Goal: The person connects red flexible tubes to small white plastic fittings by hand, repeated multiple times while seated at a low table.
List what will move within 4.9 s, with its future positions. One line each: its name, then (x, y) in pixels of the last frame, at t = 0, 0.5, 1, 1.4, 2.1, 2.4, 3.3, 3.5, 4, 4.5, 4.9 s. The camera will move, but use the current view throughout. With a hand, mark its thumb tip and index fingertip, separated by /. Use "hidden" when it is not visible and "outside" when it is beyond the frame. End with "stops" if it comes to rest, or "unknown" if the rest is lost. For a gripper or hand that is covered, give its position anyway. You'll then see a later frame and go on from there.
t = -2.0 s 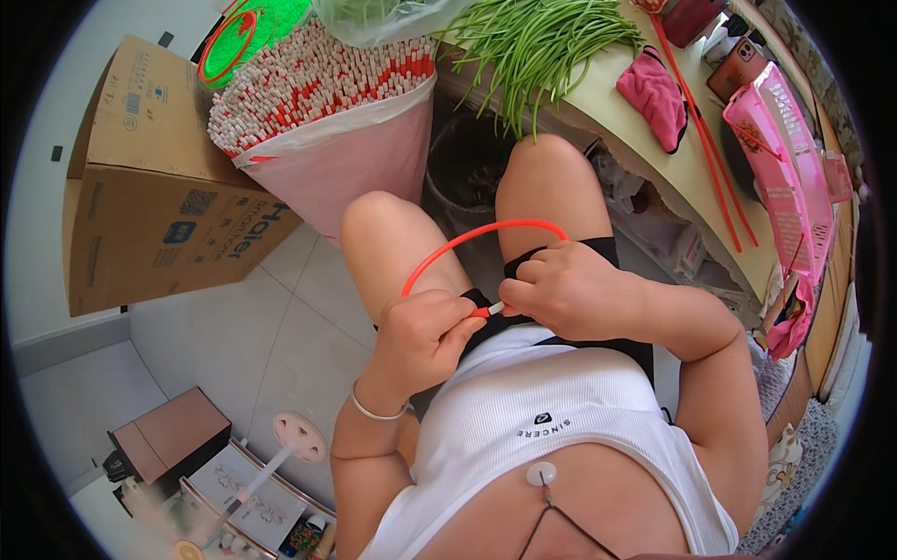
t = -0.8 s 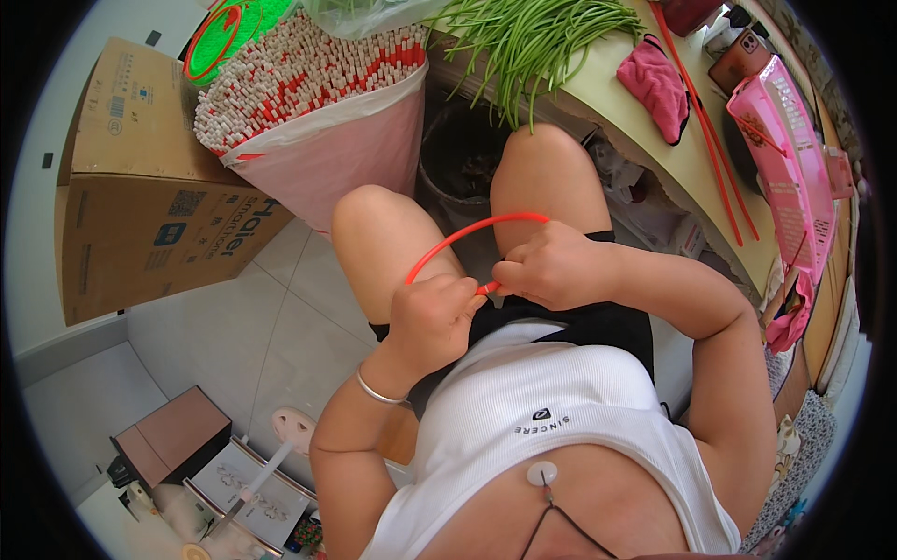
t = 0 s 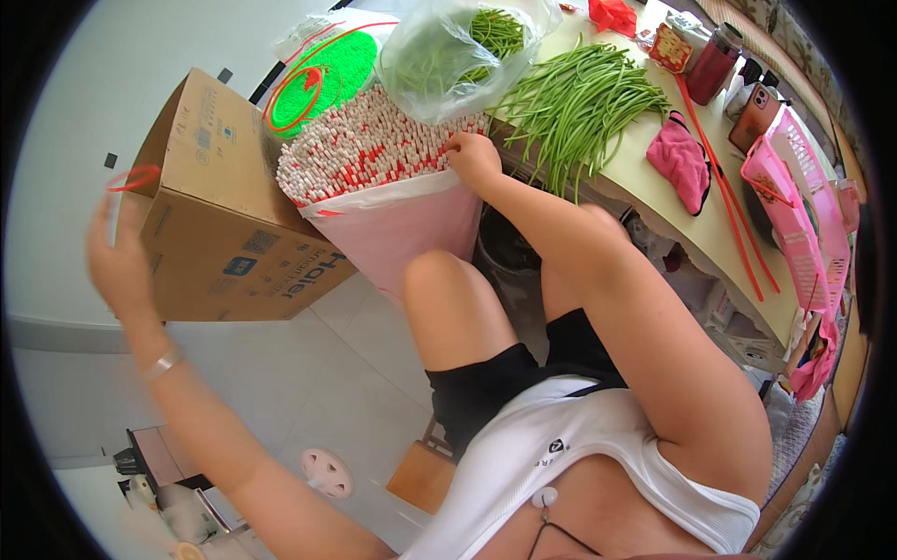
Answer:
red flexible tube with white fitting: hidden hidden (506, 68) (585, 213) (531, 315) (522, 300) (525, 294) (517, 284) (112, 146) hidden hidden
left hand: (135, 199)/(116, 189) (437, 311)/(438, 296) (465, 248)/(478, 228) (418, 246)/(433, 224) (435, 404)/(455, 401) (513, 372)/(510, 368) (527, 358)/(520, 356) (523, 348)/(513, 350) (79, 214)/(62, 216) (397, 289)/(395, 276) (442, 272)/(450, 260)
right hand: (454, 151)/(452, 147) (429, 158)/(433, 152) unknown

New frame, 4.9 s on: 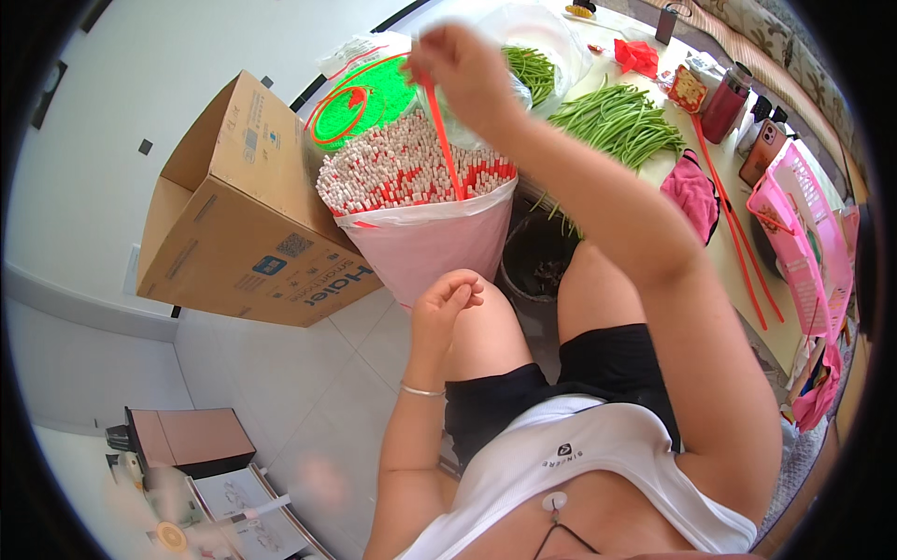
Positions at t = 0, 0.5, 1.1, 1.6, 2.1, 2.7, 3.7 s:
red flexible tube with white fitting: (447, 151) (617, 212) (558, 282) (545, 314) (543, 319) (544, 323) (173, 135)
left hand: (465, 287)/(472, 277) (438, 251)/(462, 232) (359, 287)/(373, 279) (532, 386)/(525, 383) (534, 374)/(529, 372) (540, 368)/(535, 368) (188, 169)/(173, 166)
right hand: (418, 56)/(419, 59) (839, 173)/(827, 152) (761, 206)/(760, 206) (579, 385)/(585, 373) (574, 374)/(569, 367) (565, 371)/(566, 363) (609, 298)/(612, 288)

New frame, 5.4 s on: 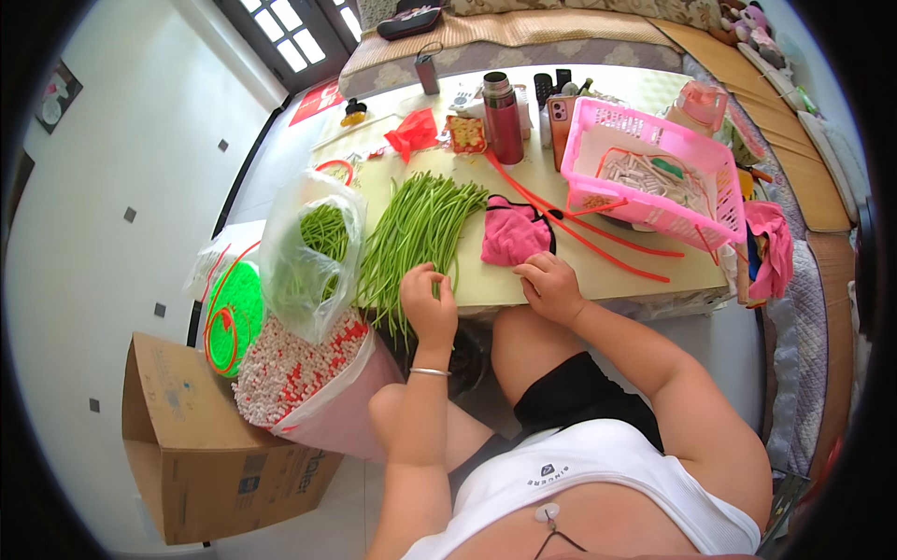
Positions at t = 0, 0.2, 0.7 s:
left hand: (446, 281)/(435, 272) (474, 284)/(471, 278) (496, 291)/(495, 287)
right hand: (523, 279)/(519, 273) (519, 255)/(516, 243) (506, 194)/(510, 177)

